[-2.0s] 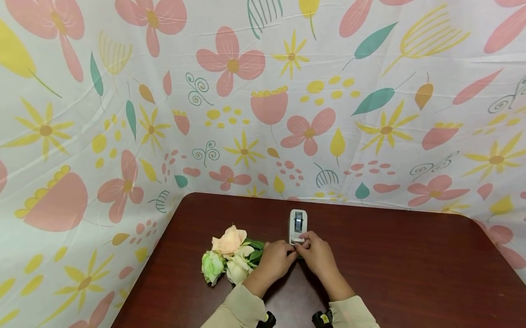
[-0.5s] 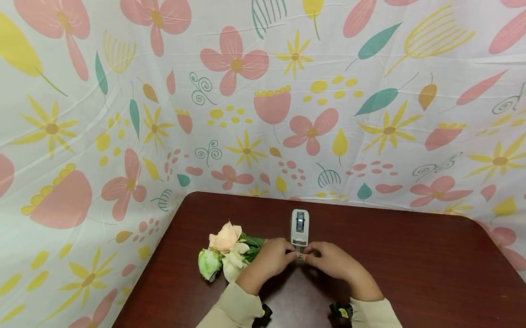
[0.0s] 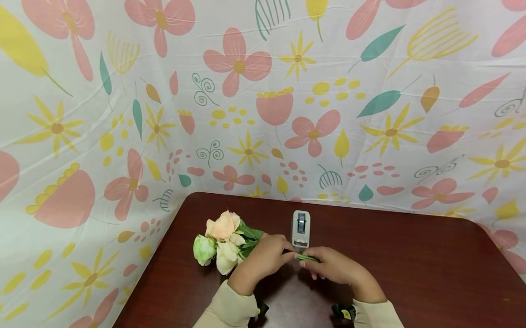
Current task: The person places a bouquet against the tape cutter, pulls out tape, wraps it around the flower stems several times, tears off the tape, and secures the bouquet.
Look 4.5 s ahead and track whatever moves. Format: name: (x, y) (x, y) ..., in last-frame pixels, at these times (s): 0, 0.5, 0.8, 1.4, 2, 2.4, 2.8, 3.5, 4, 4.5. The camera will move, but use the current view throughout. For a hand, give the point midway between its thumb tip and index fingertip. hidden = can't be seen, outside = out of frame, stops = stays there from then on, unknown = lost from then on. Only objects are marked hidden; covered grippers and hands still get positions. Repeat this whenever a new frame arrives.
bouquet of pastel roses: (240, 242) (246, 221) (256, 198) (258, 185) (254, 185) (253, 187) (252, 188) (254, 184) (261, 182) (258, 182)
left hand: (306, 256) (304, 235) (310, 241) (304, 227) (302, 227) (303, 226) (301, 222) stops
right hand: (311, 266) (308, 251) (310, 241) (305, 242) (301, 242) (300, 238) (300, 236) (301, 237) (304, 246) (305, 242)

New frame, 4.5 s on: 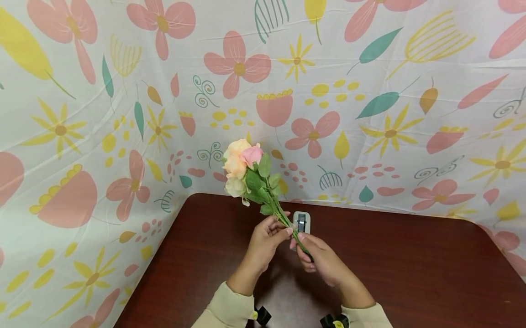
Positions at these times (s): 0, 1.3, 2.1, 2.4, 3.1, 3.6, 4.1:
bouquet of pastel roses: (258, 183) (248, 187) (253, 184) (253, 185) (261, 183) (259, 180) (263, 179)

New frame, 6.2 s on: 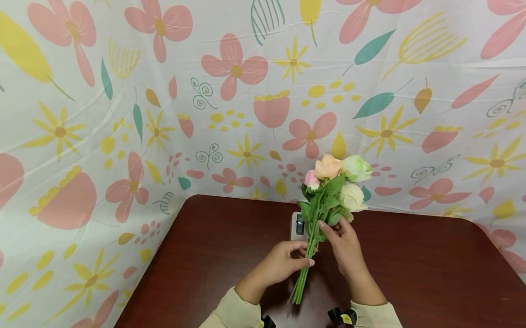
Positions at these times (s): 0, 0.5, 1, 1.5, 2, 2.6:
bouquet of pastel roses: (326, 204) (338, 209) (336, 218) (333, 225) (331, 229) (329, 231)
left hand: (323, 256) (323, 257) (318, 268) (316, 277) (313, 286) (310, 287)
right hand: (331, 217) (341, 219) (338, 226) (336, 235) (339, 243) (340, 243)

